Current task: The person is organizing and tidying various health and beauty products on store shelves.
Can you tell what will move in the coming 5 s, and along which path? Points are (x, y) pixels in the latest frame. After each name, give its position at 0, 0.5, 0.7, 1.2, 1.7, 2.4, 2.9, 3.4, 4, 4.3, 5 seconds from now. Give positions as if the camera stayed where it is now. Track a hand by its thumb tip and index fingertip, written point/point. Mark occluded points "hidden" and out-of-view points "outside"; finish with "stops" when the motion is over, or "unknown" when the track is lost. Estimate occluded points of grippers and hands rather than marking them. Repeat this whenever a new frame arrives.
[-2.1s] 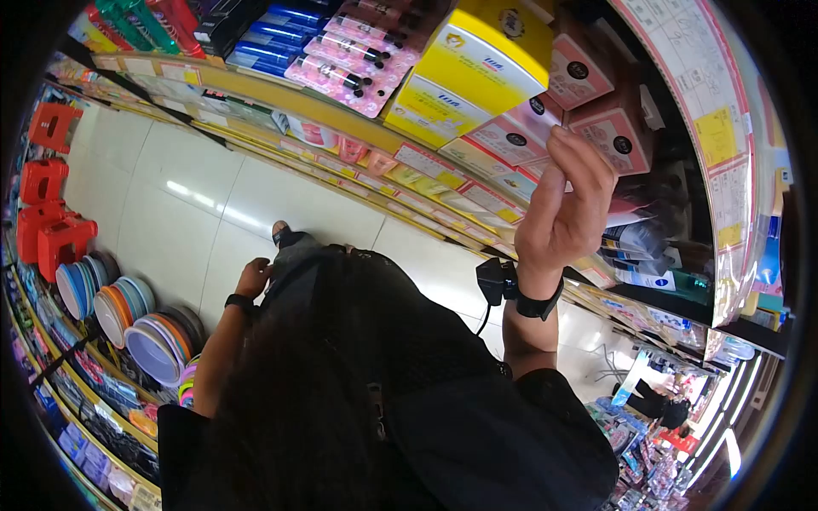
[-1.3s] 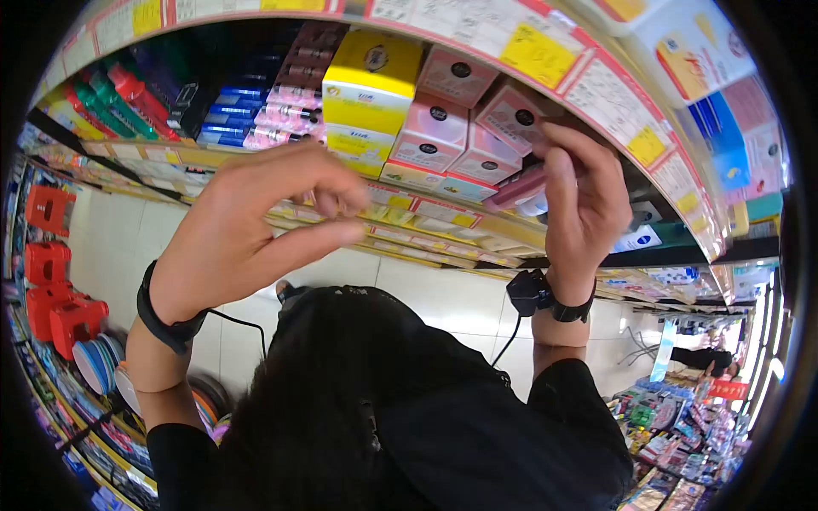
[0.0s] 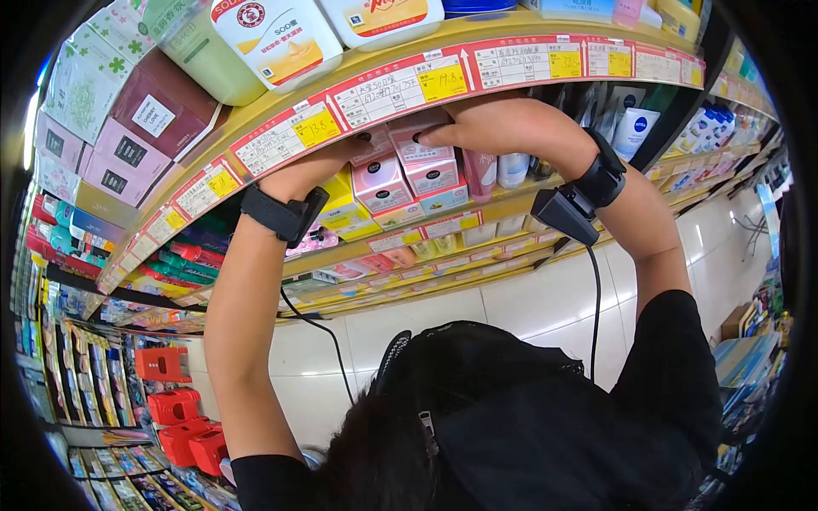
pink box with black round logo: (421, 135) (420, 140) (419, 141) (416, 140) (418, 136) (463, 101) hidden hidden hidden hidden hidden
red spray bottle: (199, 254) (199, 254) (199, 254) (199, 254) (199, 254) (199, 254) (199, 254) (199, 254) (199, 254) (198, 263) (190, 275)
left hand: (367, 131)/(362, 102) (371, 165)/(356, 111) (366, 172)/(350, 115) (365, 170)/(351, 118) (367, 189)/(344, 132) (388, 401)/(377, 397) (363, 420)/(361, 419) (343, 440)/(344, 443) (309, 408)/(309, 406) (266, 372)/(267, 366) (201, 328)/(199, 308)
right hand: (425, 132)/(413, 95) (430, 138)/(416, 100) (429, 142)/(415, 100) (428, 147)/(415, 107) (434, 137)/(434, 102) (455, 320)/(449, 308) (463, 348)/(464, 340) (400, 350)/(404, 341) (192, 291)/(183, 276) (192, 258)/(185, 236) (166, 279)/(162, 266)

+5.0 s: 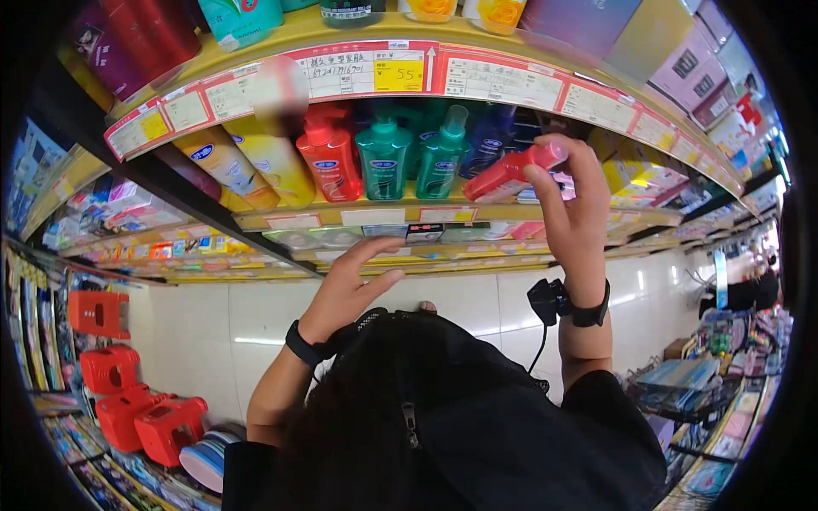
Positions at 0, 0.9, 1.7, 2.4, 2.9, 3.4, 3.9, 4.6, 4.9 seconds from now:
red spray bottle: (510, 175) (336, 261) (378, 242) (443, 156) (431, 156) (420, 154) stops
green spray bottle: (442, 156) (442, 160) (487, 161) (469, 139) stops
green pump bottle: (385, 156) (385, 156) (385, 156) (385, 156) (385, 156) (385, 156) (388, 160) (339, 224) (301, 241)
left hand: (395, 272)/(397, 235) (351, 286)/(346, 254) (388, 270)/(387, 237) (380, 255)/(374, 215) (363, 260)/(362, 231) (367, 258)/(369, 233) (358, 233)/(353, 190) (338, 254)/(323, 218) (306, 262)/(293, 234)
right hand: (528, 165)/(542, 143) (434, 149)/(466, 134) (508, 160)/(537, 141) (451, 154)/(471, 147) (440, 146)/(461, 139) (391, 151)/(410, 105) (391, 149)/(400, 123) (350, 162)/(365, 128) (323, 161)/(351, 137)

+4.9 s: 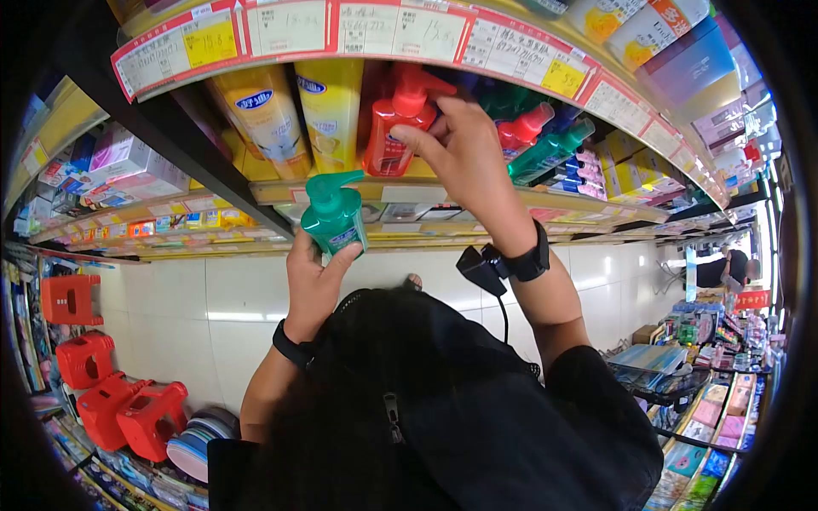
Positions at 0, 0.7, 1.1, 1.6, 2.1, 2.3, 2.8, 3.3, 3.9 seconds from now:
green pump bottle: (334, 217) (361, 193) (401, 140) (410, 135) (407, 134) (400, 133) (393, 127) stops
red pump bottle: (399, 128) (454, 135) (460, 135) stops
left hand: (356, 243)/(337, 210) (377, 219)/(358, 186) (415, 169)/(392, 130) (422, 159)/(399, 117) (417, 158)/(377, 107) (412, 159)/(370, 109) (391, 193)/(366, 140) (393, 211)/(370, 158) (397, 202)/(372, 150)
right hand: (398, 131)/(428, 109) (469, 136)/(494, 106) (479, 149)/(498, 115) (481, 156)/(498, 120) (487, 158)/(502, 124) (460, 176)/(463, 147) (418, 193)/(426, 145) (394, 197)/(420, 149) (397, 205)/(419, 159)

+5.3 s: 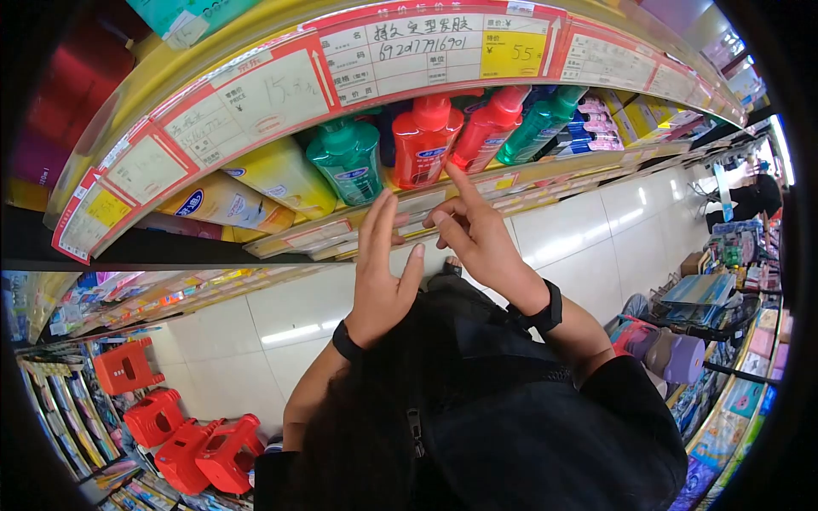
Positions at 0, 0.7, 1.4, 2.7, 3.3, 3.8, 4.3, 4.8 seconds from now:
left hand: (414, 245)/(392, 192) (438, 233)/(398, 175) (444, 236)/(404, 179) (399, 271)/(384, 233) (383, 285)/(374, 257) (361, 355)/(352, 354) (417, 343)/(406, 342) (431, 386)/(419, 387)
right hand: (438, 218)/(451, 164) (452, 209)/(459, 169) (475, 191)/(488, 150) (520, 142)/(540, 126) (527, 176)/(543, 153) (486, 281)/(483, 272) (559, 284)/(560, 283) (536, 274)/(534, 273)

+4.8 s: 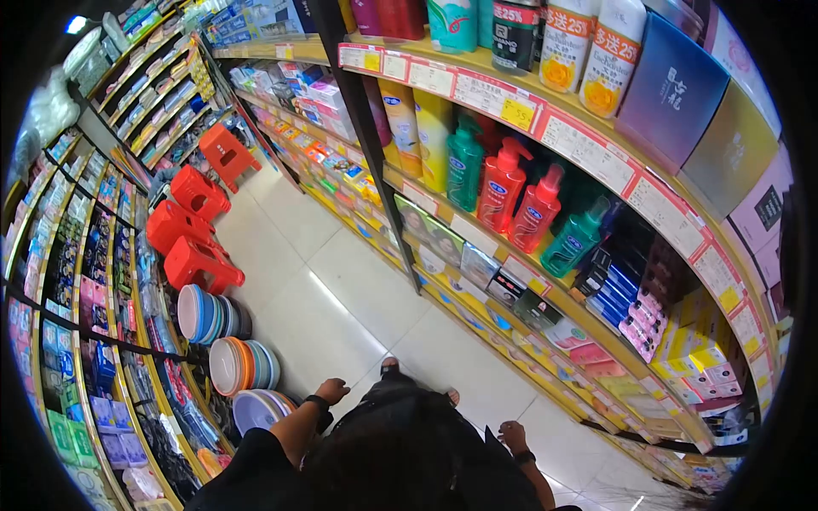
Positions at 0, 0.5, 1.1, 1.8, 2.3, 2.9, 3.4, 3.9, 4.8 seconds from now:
blue and white LUX soap pack: (311, 77) (311, 77) (311, 77) (311, 77) (311, 77) (311, 77) (310, 80) (312, 82) (261, 124)
left hand: (350, 385)/(344, 379) (328, 358)/(326, 352) (277, 360)/(277, 361) (269, 349)/(268, 353) (272, 282)/(273, 282) (274, 120)/(284, 109) (295, 87)/(308, 69) (298, 86)/(312, 68) (248, 137)/(259, 119)
right hand: (500, 422)/(500, 422) (471, 412)/(471, 413) (395, 383)/(401, 383) (372, 311)/(378, 317) (391, 292)/(397, 299) (366, 341)/(371, 341) (318, 321)/(320, 325) (319, 324)/(321, 329) (284, 111)/(285, 89)

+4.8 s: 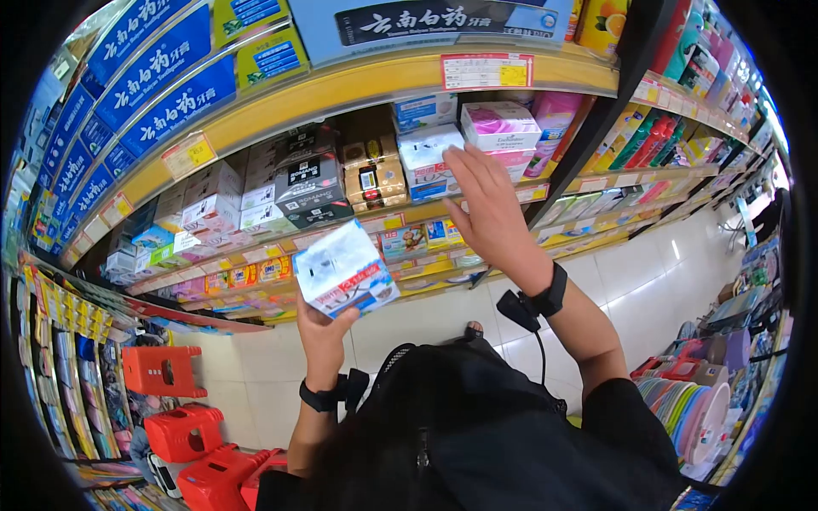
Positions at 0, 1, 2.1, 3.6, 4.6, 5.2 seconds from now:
blue and white LUX soap pack: (345, 271) (349, 287) (404, 189) (430, 155) (433, 143) (433, 170)
blue and white LUX soap pack: (431, 162) (422, 167) (534, 264) (563, 243) (554, 243) (549, 243)
left hand: (355, 307)/(317, 270) (358, 319)/(324, 286) (408, 223)/(369, 189) (429, 186)/(397, 155) (435, 171)/(412, 149) (439, 202)/(403, 169)
right hand: (453, 198)/(450, 155) (435, 190)/(425, 144) (545, 288)/(557, 234) (577, 259)/(583, 216) (568, 255)/(572, 213) (563, 254)/(566, 215)

